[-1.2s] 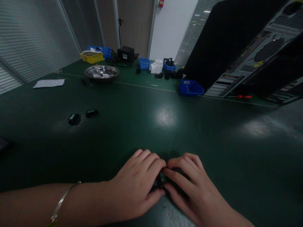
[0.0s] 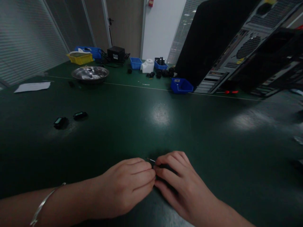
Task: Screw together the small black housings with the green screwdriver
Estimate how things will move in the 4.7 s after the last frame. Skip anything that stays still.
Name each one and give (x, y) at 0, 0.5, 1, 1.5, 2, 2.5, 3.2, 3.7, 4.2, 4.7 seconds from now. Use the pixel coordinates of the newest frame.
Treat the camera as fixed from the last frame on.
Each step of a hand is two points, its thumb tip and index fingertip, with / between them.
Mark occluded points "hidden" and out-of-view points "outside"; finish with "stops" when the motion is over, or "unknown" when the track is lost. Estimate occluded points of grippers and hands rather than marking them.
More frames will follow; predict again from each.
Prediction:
small black plastic housing: hidden hidden (155, 168) (156, 168) (154, 175) (153, 173) (152, 174) (152, 174) (152, 174) (155, 173)
small green screwdriver: (162, 165) (161, 168) (164, 167) (166, 170) (156, 161) (156, 162) (155, 160) stops
left hand: (153, 187)/(158, 188) (151, 189)/(154, 189) (152, 186)/(159, 185) (151, 188)/(163, 186) (153, 179)/(151, 178) (152, 181)/(152, 173) (152, 182)/(153, 175) (153, 182)/(153, 175) (153, 182)/(154, 175) (155, 180)/(156, 178)
right hand: (158, 181)/(155, 182) (160, 184)/(153, 169) (166, 179)/(155, 169) (165, 182)/(160, 187) (161, 184)/(155, 174) (159, 180)/(154, 174) (157, 178)/(153, 175) (156, 178)/(154, 173) (157, 177)/(153, 174) (158, 177)/(150, 171)

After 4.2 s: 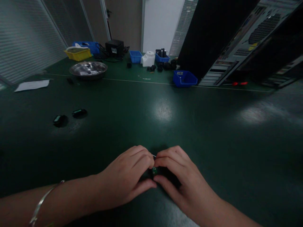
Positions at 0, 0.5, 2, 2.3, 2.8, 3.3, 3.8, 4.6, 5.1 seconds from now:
small black plastic housing: (152, 172) (156, 172) hidden hidden (145, 163) (72, 126) (71, 126) (77, 128) (149, 169)
small green screwdriver: (156, 157) (156, 156) (163, 163) (164, 164) (179, 159) (196, 164) (227, 172) (215, 164) (189, 149)
left hand: (154, 180)/(154, 173) (155, 179)/(157, 177) (157, 186)/(160, 187) (155, 188)/(159, 186) (144, 169)/(146, 166) (81, 128)/(81, 122) (83, 127)/(84, 120) (92, 131)/(92, 122) (151, 173)/(169, 162)
right hand: (158, 176)/(154, 173) (159, 176)/(150, 169) (162, 181)/(154, 164) (163, 183)/(154, 165) (179, 162)/(167, 152) (213, 162)/(210, 176) (253, 158)/(224, 186) (227, 150)/(207, 172) (186, 154)/(181, 137)

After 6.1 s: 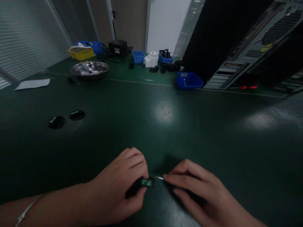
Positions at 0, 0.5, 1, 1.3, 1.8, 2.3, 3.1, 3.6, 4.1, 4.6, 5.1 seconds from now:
small green screwdriver: (172, 185) (167, 189) (168, 187) (167, 187) (165, 191) (166, 193) (164, 188) (156, 178) (156, 178) (164, 191) (159, 187)
left hand: (140, 186)/(148, 186) (142, 189)/(154, 183) (148, 187)/(154, 183) (148, 188)/(155, 185) (152, 187)/(154, 186) (147, 189)/(155, 188) (151, 188)/(156, 185) (151, 186)/(156, 183) (151, 187)/(157, 182) (148, 190)/(158, 182) (149, 192)/(163, 179)
right hand: (178, 189)/(161, 181) (176, 194)/(157, 186) (175, 194)/(157, 185) (173, 195)/(156, 184) (173, 193)/(153, 184) (173, 193)/(152, 185) (173, 191)/(152, 179) (175, 192)/(156, 178) (173, 194)/(156, 178) (174, 194)/(158, 182) (178, 202)/(159, 183)

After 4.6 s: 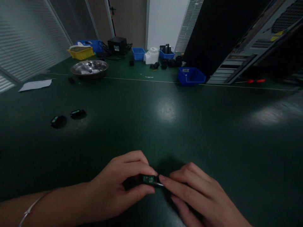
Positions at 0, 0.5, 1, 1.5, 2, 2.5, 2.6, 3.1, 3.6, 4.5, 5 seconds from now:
small black plastic housing: (149, 180) (149, 183) (149, 183) (150, 181) (150, 180) (151, 180) (151, 180) (151, 182) (153, 188) (146, 179) (153, 180)
small green screwdriver: (167, 189) (161, 186) (161, 186) (162, 184) (167, 190) (170, 191) (170, 191) (173, 194) (175, 201) (181, 177) (183, 177)
small green circuit board: (149, 179) (149, 182) (149, 182) (149, 181) (150, 180) (150, 180) (150, 180) (151, 182) (153, 188) (147, 179) (153, 179)
left hand: (151, 188)/(160, 180) (151, 190)/(165, 178) (151, 191)/(160, 183) (150, 189)/(159, 177) (151, 184)/(162, 177) (152, 187)/(162, 177) (152, 187)/(162, 177) (154, 188)/(167, 178) (153, 193)/(166, 183) (139, 173)/(159, 175) (147, 179)/(159, 178)
right hand: (177, 193)/(160, 180) (181, 201)/(161, 182) (179, 212)/(160, 183) (179, 201)/(161, 181) (177, 198)/(159, 181) (176, 195)/(159, 187) (175, 196)/(158, 188) (179, 197)/(165, 193) (177, 205)/(165, 194) (180, 183)/(169, 172) (180, 182)/(168, 171)

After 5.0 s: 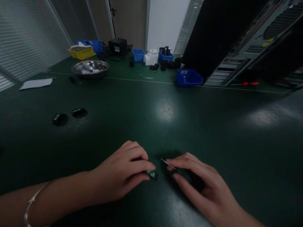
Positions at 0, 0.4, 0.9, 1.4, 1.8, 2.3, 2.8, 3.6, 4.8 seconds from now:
small black plastic housing: (151, 174) (149, 169) (150, 172) (151, 172) (151, 172) (151, 170) (150, 168) (148, 173) (148, 180)
small green screwdriver: (179, 171) (173, 179) (172, 178) (171, 179) (171, 179) (167, 176) (171, 176) (181, 173) (183, 174)
small green circuit board: (151, 173) (149, 168) (149, 170) (150, 171) (150, 171) (150, 170) (150, 166) hidden hidden
left hand: (146, 173)/(157, 172) (146, 170)/(155, 166) (147, 172)/(156, 167) (148, 173)/(156, 170) (148, 174)/(156, 170) (149, 173)/(155, 169) (148, 170)/(154, 166) (136, 177)/(160, 156) (132, 172)/(137, 179)
right hand: (177, 175)/(166, 165) (176, 184)/(161, 178) (176, 183)/(159, 176) (175, 184)/(158, 177) (173, 183)/(158, 174) (173, 182)/(159, 174) (176, 183)/(162, 173) (180, 178)/(169, 166) (182, 173)/(168, 168)

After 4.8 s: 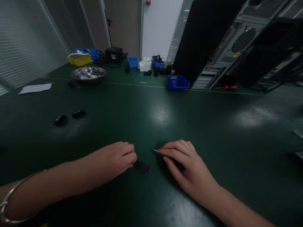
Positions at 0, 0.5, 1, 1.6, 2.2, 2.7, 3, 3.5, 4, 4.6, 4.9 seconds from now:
small black plastic housing: (142, 167) (146, 168) (151, 170) (143, 165) (137, 163) (141, 166) (140, 168) (143, 161) (144, 164) (145, 163) (151, 163)
small green screwdriver: (169, 158) (162, 155) stops
small green circuit board: hidden (146, 176) (157, 170) (160, 166) (159, 169) (160, 171) (159, 171) (158, 172) (155, 168) (156, 165) (157, 162)
left hand: (128, 162)/(133, 167) (146, 171)/(149, 164) (146, 179)/(156, 161) (143, 171)/(153, 162) (141, 165)/(155, 161) (140, 172)/(155, 167) (140, 174)/(154, 169) (145, 170)/(151, 158) (148, 176)/(148, 163) (150, 173)/(142, 164) (150, 175)/(150, 165)
right hand: (168, 157)/(157, 154) (152, 196)/(144, 174) (162, 180)/(154, 170) (163, 173)/(159, 164) (163, 176)/(159, 170) (163, 179)/(159, 170) (162, 180)/(157, 170) (160, 181)/(156, 172) (157, 177)/(154, 168) (159, 173)/(156, 165) (161, 169)/(158, 162)

